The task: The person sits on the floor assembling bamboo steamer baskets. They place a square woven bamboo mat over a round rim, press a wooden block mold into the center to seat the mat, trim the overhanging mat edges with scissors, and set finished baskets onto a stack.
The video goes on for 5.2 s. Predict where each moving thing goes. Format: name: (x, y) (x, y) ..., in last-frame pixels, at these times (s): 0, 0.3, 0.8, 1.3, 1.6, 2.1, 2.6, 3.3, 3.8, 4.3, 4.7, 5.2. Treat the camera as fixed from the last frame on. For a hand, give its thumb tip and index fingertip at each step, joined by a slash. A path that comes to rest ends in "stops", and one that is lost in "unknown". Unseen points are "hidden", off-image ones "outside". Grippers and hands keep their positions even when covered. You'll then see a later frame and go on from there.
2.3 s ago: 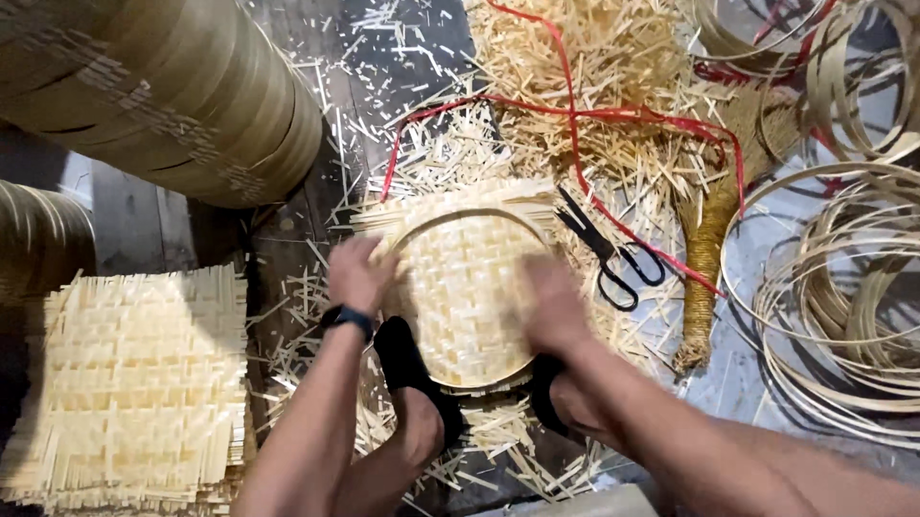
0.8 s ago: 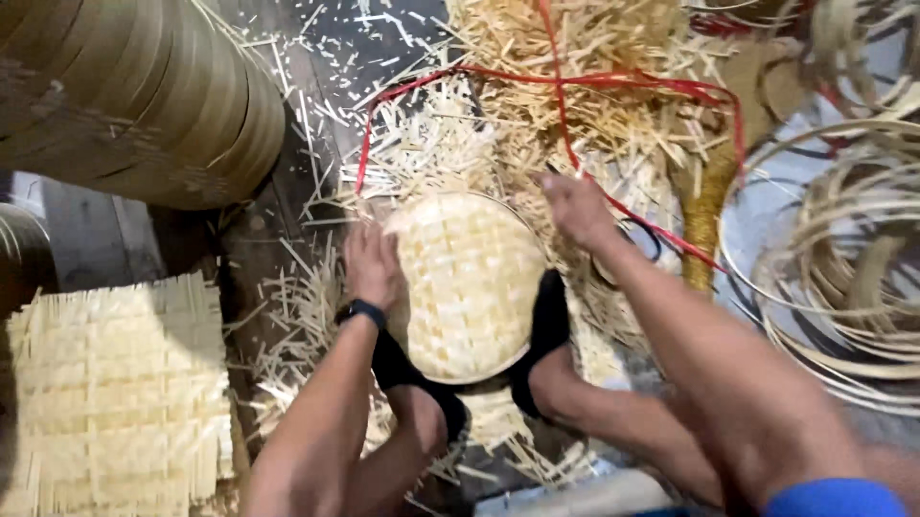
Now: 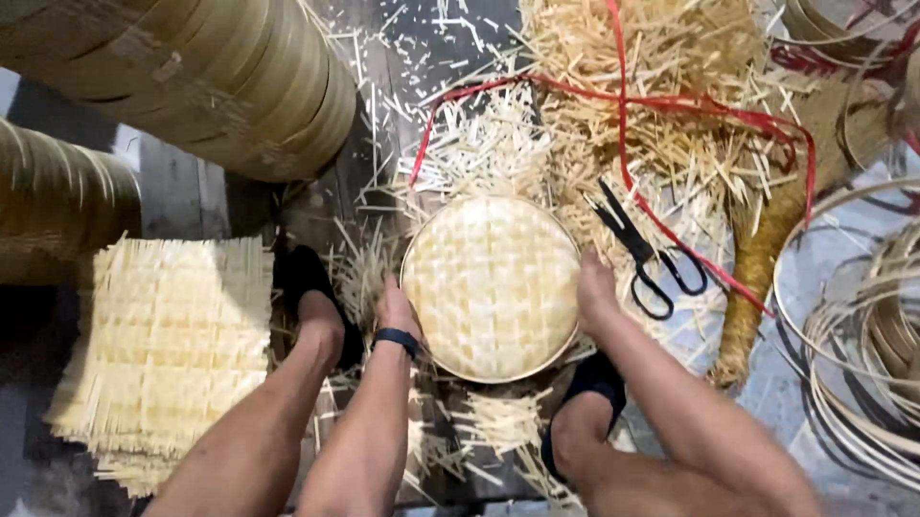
woven bamboo mat with round rim: (490, 289) (497, 274) (508, 293) (511, 297) (511, 294) (506, 296) (511, 281) (518, 291) (512, 287) (509, 285) (511, 285) (505, 281)
round wooden block mold: hidden (495, 236) (509, 297) (511, 300) (512, 297) (511, 297) (514, 279) (519, 289) (514, 288) (509, 285) (511, 285) (505, 281)
large black scissors: (640, 251) (640, 251) (640, 251) (692, 189) (698, 231) (687, 192) (682, 136) (696, 129) (697, 124) (683, 114) (675, 122) (669, 110)
left hand: (388, 265)/(416, 269) (345, 253)/(364, 234) (459, 224)/(436, 194) (495, 240)/(485, 226) (531, 239)/(523, 215) (532, 232)/(510, 195) (576, 302)/(505, 240) (553, 337)/(529, 251) (558, 344)/(527, 252) (551, 329)/(530, 249) (536, 342)/(544, 261) (534, 317)/(515, 251)
right hand: (587, 243)/(571, 258) (647, 213)/(604, 211) (639, 260)/(643, 253) (657, 301)/(670, 287) (650, 330)/(676, 339) (639, 321)/(665, 309) (636, 280)/(660, 272) (630, 260)/(653, 256) (641, 264)/(656, 258) (635, 252)/(651, 252) (634, 254)/(652, 254) (630, 259)/(655, 258)

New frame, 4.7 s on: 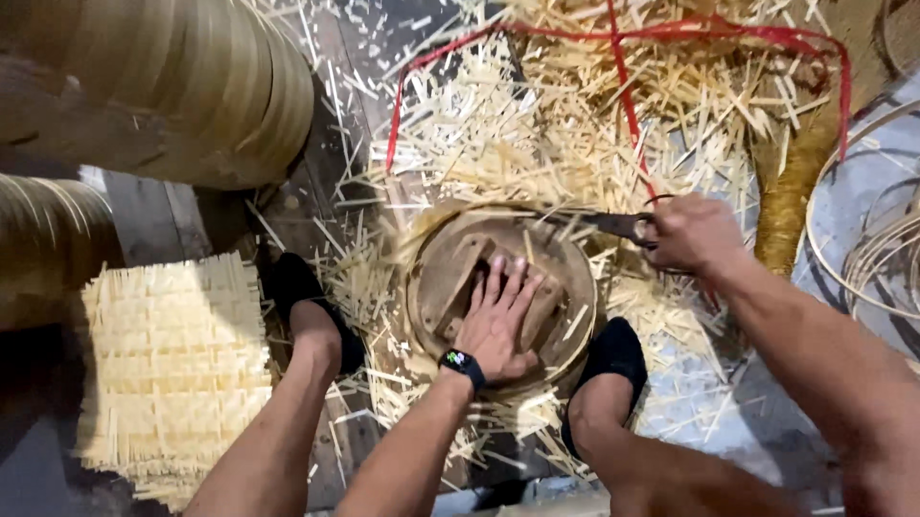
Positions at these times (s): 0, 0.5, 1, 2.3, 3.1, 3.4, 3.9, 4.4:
woven bamboo mat with round rim: (500, 299) (494, 291) (493, 293) (493, 300) (487, 302) (488, 296) (479, 297) (479, 305)
round wooden block mold: (500, 299) (495, 291) (494, 294) (494, 301) (488, 303) (489, 297) (480, 298) (481, 304)
large black scissors: (615, 224) (613, 220) (609, 223) (590, 227) (608, 253) (576, 226) (556, 222) (569, 228)
left hand: (534, 356)/(533, 269) (531, 326)/(502, 258) (551, 330)/(500, 272) (499, 343)/(516, 296) (554, 305)/(491, 266) (545, 317)/(501, 263) (526, 344)/(507, 273) (505, 374)/(514, 298)
right hand: (638, 239)/(658, 237) (634, 247)/(662, 242) (640, 250)/(664, 241) (625, 244)/(642, 238) (631, 281)/(652, 273) (603, 254)/(630, 230) (592, 250)/(614, 223) (600, 249)/(623, 233)

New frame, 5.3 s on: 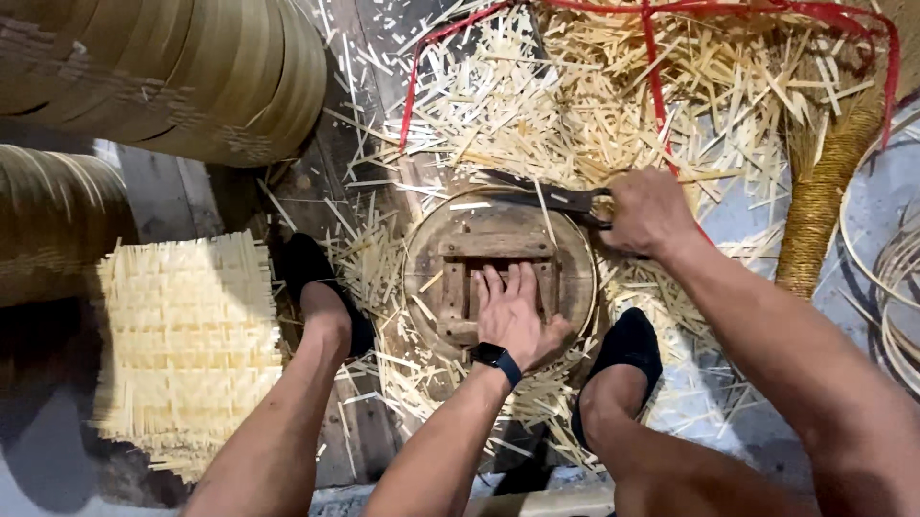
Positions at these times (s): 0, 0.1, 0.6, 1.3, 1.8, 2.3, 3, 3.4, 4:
woven bamboo mat with round rim: (500, 279) (501, 279) (508, 292) (516, 291) (502, 288) (507, 275) (508, 246) (513, 263) (467, 191)
round wooden block mold: (500, 281) (501, 280) (508, 294) (510, 294) (510, 294) (507, 279) (508, 251) (514, 263) (590, 257)
large black scissors: (578, 201) (597, 207) (693, 187) (687, 198) stops
left hand: (556, 322)/(520, 262) (552, 331)/(522, 266) (546, 306)/(522, 272) (539, 195)/(523, 199) (435, 227)/(423, 240) (421, 267)/(422, 272) (469, 324)/(460, 331) (476, 318)/(471, 325) (435, 241)/(426, 207)
right hand: (609, 232)/(633, 201) (633, 230)/(648, 214) (682, 230)/(733, 219) (599, 280)/(607, 276) (595, 302)/(602, 300) (596, 297)/(602, 291) (594, 283)/(603, 288) (543, 277)/(559, 245) (672, 226)/(623, 202)

